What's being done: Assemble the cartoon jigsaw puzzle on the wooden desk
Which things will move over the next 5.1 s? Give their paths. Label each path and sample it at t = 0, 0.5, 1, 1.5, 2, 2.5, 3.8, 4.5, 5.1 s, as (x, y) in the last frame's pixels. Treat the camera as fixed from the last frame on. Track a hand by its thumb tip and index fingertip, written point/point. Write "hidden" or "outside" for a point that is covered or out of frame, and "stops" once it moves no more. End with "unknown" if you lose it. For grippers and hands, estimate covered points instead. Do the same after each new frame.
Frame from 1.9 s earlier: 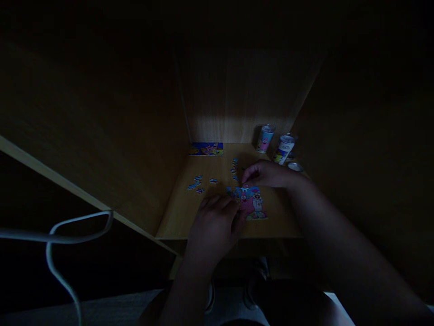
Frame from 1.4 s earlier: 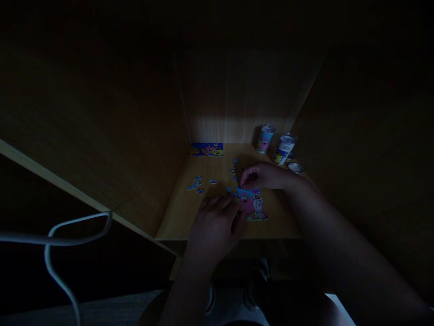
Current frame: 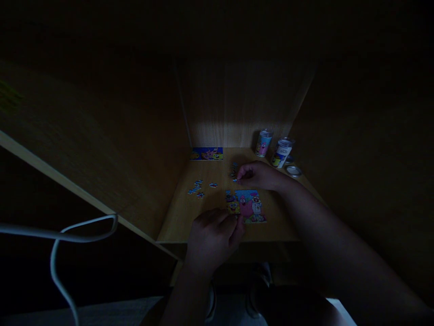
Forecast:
small light blue and white puzzle piece: (237, 180) (237, 185) (236, 186) (234, 183) (234, 181) (225, 192) hidden hidden hidden
left hand: (239, 218)/(234, 232) (241, 215)/(237, 224) (242, 217)/(239, 226) (229, 206)/(231, 208) (220, 203)/(221, 205) (217, 202)/(217, 196) (227, 210)/(233, 206) (229, 209)/(234, 207) (230, 209)/(234, 204)
right hand: (238, 185)/(239, 182) (237, 186)/(233, 184) (236, 185)/(234, 185) (236, 184)/(233, 182) (236, 184)/(232, 180) (226, 193)/(223, 191) (224, 191)/(227, 194) (227, 176)/(235, 182) (245, 167)/(242, 169)

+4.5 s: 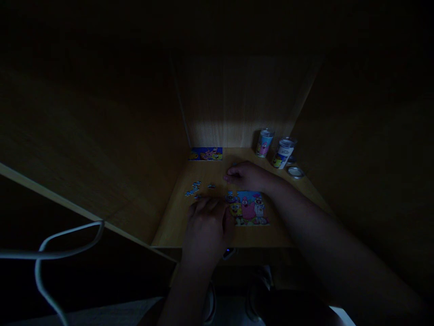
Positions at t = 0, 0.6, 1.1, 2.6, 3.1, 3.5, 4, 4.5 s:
left hand: (226, 213)/(232, 211) (228, 213)/(232, 207) (229, 212)/(232, 206) (217, 204)/(204, 190) (211, 210)/(216, 198) (215, 205)/(207, 195) (220, 206)/(217, 194) (239, 221)/(244, 215)
right hand: (225, 178)/(234, 184) (245, 168)/(241, 170) (243, 172)/(244, 172) (242, 168)/(246, 168) (240, 170)/(243, 171) (245, 167)/(245, 167) (255, 162)/(258, 162) (259, 165)/(266, 160)

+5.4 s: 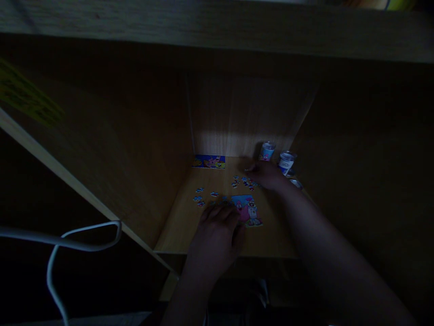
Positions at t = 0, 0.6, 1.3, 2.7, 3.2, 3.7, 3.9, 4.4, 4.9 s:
small light blue puzzle piece: (245, 171) (239, 174) (234, 186) (239, 189) stops
right hand: (249, 174)/(249, 172) (239, 173)/(239, 169) (235, 190)/(231, 184) unknown

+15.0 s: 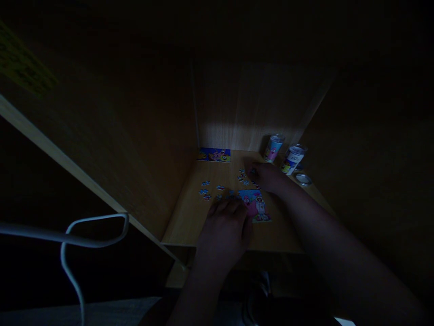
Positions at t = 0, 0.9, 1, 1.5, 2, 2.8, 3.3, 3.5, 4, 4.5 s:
small blue patterned puzzle piece: (254, 172) (251, 162) (250, 164) (242, 171) (240, 174) (239, 176) (238, 179) (238, 179) (239, 177) (239, 176)
right hand: (250, 174)/(249, 176) (255, 153)/(242, 163) (257, 150)/(241, 165) (250, 156)/(235, 171) (243, 175)/(235, 174) (240, 177)/(236, 176) (238, 180)/(236, 180) (237, 180)/(236, 180) (238, 178)/(237, 178) (238, 177)/(238, 177)

